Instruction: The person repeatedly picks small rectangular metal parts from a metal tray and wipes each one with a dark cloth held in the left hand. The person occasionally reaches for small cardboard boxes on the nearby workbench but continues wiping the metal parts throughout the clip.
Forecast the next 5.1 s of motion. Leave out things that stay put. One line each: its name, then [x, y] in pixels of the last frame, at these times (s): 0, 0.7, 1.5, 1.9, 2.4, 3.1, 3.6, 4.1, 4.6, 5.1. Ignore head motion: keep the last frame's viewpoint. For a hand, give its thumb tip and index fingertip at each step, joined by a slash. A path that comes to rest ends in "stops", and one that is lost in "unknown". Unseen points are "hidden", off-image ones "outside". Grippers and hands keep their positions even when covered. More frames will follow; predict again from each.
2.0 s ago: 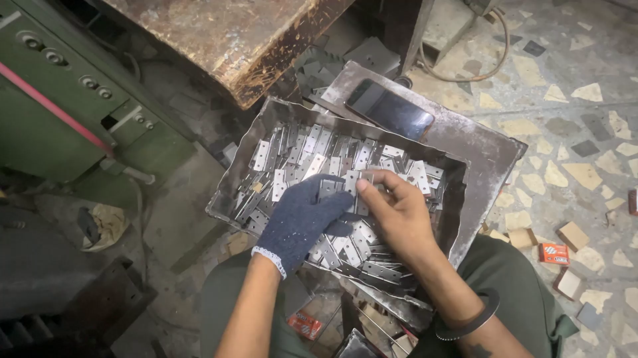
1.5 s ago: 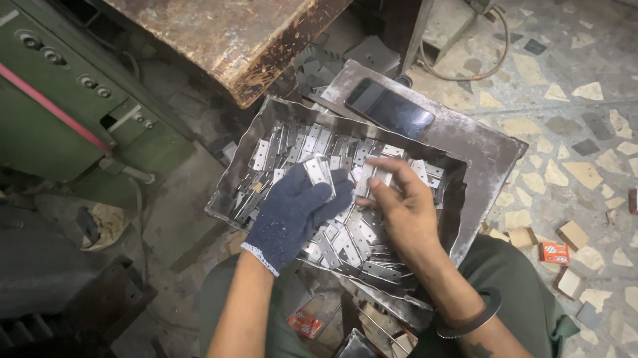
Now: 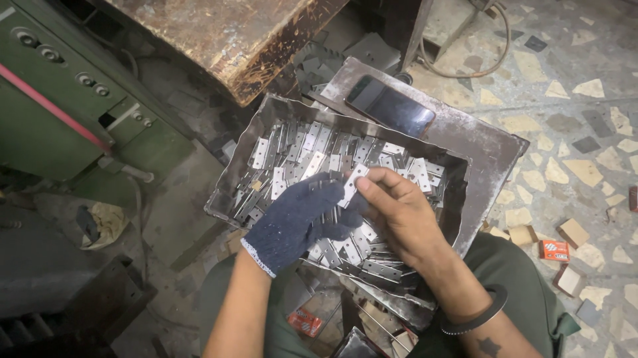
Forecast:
stack of metal hinge leaves: [321, 184] [320, 186] [329, 178] [332, 192] [334, 193] [339, 196] [312, 179] [317, 190] [320, 182] [319, 179]
small metal hinge: [353, 186] [355, 185] [349, 188] [354, 190] [369, 181] [373, 177] [364, 178] [359, 182] [359, 179] [372, 171]
left hand: [332, 188]/[352, 179] [345, 188]/[351, 189] [339, 188]/[342, 176] [354, 212]/[356, 190] [357, 208]/[356, 192] [364, 208]/[355, 208] [338, 187]/[334, 182] [351, 201]/[352, 193] [350, 193]/[349, 184] [317, 177]/[324, 156]
right hand: [364, 182]/[357, 180] [362, 183]/[354, 180] [363, 186]/[358, 178] [362, 184]/[359, 177] [387, 168]/[379, 172] [395, 162]/[383, 162] [377, 176]/[372, 167] [361, 185]/[355, 179] [358, 188]/[355, 183] [385, 172]/[378, 169]

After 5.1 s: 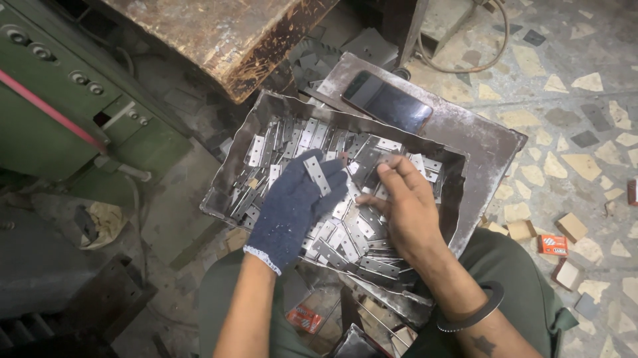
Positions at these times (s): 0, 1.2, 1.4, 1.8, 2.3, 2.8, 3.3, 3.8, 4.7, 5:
left hand: [315, 174]/[322, 152] [348, 189]/[354, 178] [346, 191]/[353, 180] [349, 192]/[353, 180] [349, 191]/[351, 178] [351, 195]/[351, 175] [349, 193]/[349, 173] [341, 185]/[342, 171] [332, 243]/[336, 244] [333, 249]/[333, 247]
right hand: [383, 168]/[376, 166] [355, 187]/[356, 177] [354, 187]/[356, 178] [355, 187]/[356, 179] [354, 186]/[357, 179] [356, 183]/[353, 179] [359, 183]/[351, 174] [362, 178]/[351, 180] [376, 174]/[368, 159] [373, 180]/[361, 170]

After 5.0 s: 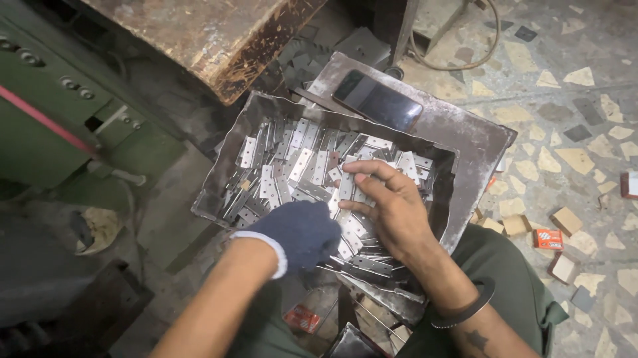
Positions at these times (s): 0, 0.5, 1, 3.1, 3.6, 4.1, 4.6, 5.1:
orange cardboard box lid: hidden hidden hidden outside outside outside [305, 72] [307, 159]
small brown cardboard box of metal pins: hidden hidden hidden outside outside outside [304, 65] [324, 172]
small metal hinge: [348, 183] [338, 174] [337, 179] hidden hidden hidden hidden hidden
left hand: [324, 250]/[323, 248] [312, 196]/[314, 186] [321, 182]/[327, 179] [273, 17]/[270, 14] outside outside [284, 162]/[280, 145] [302, 184]/[301, 144]
right hand: [361, 180]/[349, 170] [350, 180]/[341, 170] [346, 189]/[341, 178] unknown

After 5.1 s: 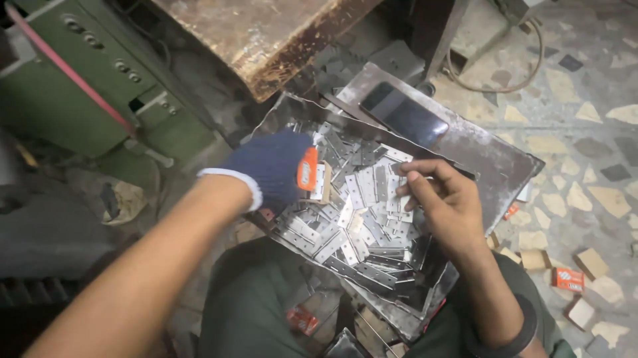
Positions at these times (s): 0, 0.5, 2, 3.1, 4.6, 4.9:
orange cardboard box lid: [307, 169] [403, 158] [539, 193] stops
small brown cardboard box of metal pins: [319, 184] hidden hidden hidden [294, 167] [294, 167]
stack of metal hinge leaves: hidden hidden hidden [333, 155] [335, 176] [334, 178]
left hand: [299, 192]/[304, 153] [381, 166]/[347, 155] [329, 169]/[308, 170] [345, 189]/[342, 164] [359, 183]/[354, 171] [363, 186]/[353, 176]
right hand: [411, 177]/[404, 171] [405, 188]/[416, 164] [355, 185]/[359, 159] [353, 181]/[355, 159] [366, 199]/[360, 162] [371, 200]/[363, 164]

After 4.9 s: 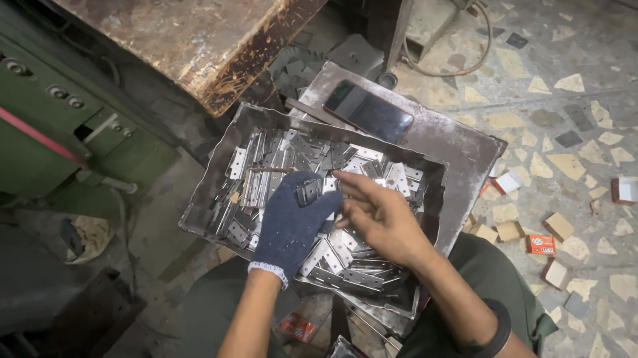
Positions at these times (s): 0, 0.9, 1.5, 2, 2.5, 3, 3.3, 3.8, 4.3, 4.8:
small metal hinge: hidden [348, 199] [352, 188] [343, 190] [347, 183] [364, 176] hidden hidden hidden hidden
small metal hinge: hidden hidden hidden hidden hidden hidden [344, 192] [344, 187] [356, 191] [368, 181]
left hand: [338, 196]/[327, 187] [338, 199]/[326, 184] [320, 193]/[320, 177] [331, 199]/[338, 188] [342, 207]/[346, 195] [318, 194]/[328, 179] [338, 195]/[342, 189] [333, 198]/[344, 191] [337, 197]/[345, 193] [328, 193]/[334, 180]
right hand: [348, 209]/[336, 173] [355, 212]/[341, 178] [366, 184]/[357, 171] [349, 197]/[341, 183] [350, 197]/[346, 189] [375, 169]/[367, 164] [354, 186]/[345, 181] [353, 189]/[346, 187] [363, 183]/[350, 190] [369, 178]/[364, 158]

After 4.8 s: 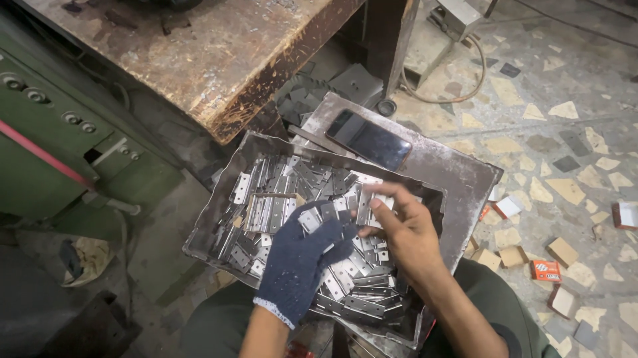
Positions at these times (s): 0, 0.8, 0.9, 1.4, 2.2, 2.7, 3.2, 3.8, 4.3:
stack of metal hinge leaves: [312, 220] [320, 227] [322, 227] [326, 228] [309, 216] [324, 226] [318, 215] [308, 219] [306, 222]
small metal hinge: hidden hidden hidden hidden hidden [350, 216] [356, 207] [369, 200] [369, 213]
left hand: [332, 220]/[337, 207] [345, 229]/[352, 222] [350, 229]/[355, 223] [351, 229]/[357, 221] [326, 218]/[333, 207] [347, 231]/[352, 218] [326, 232]/[334, 211] [325, 215]/[344, 210] [332, 220]/[337, 219]
right hand: [371, 204]/[366, 185] [360, 213]/[351, 208] [356, 217]/[349, 211] [355, 219]/[349, 213] [365, 209]/[357, 193] [351, 224]/[349, 213] [371, 202]/[361, 205] [379, 195]/[372, 191] [368, 203]/[364, 189]

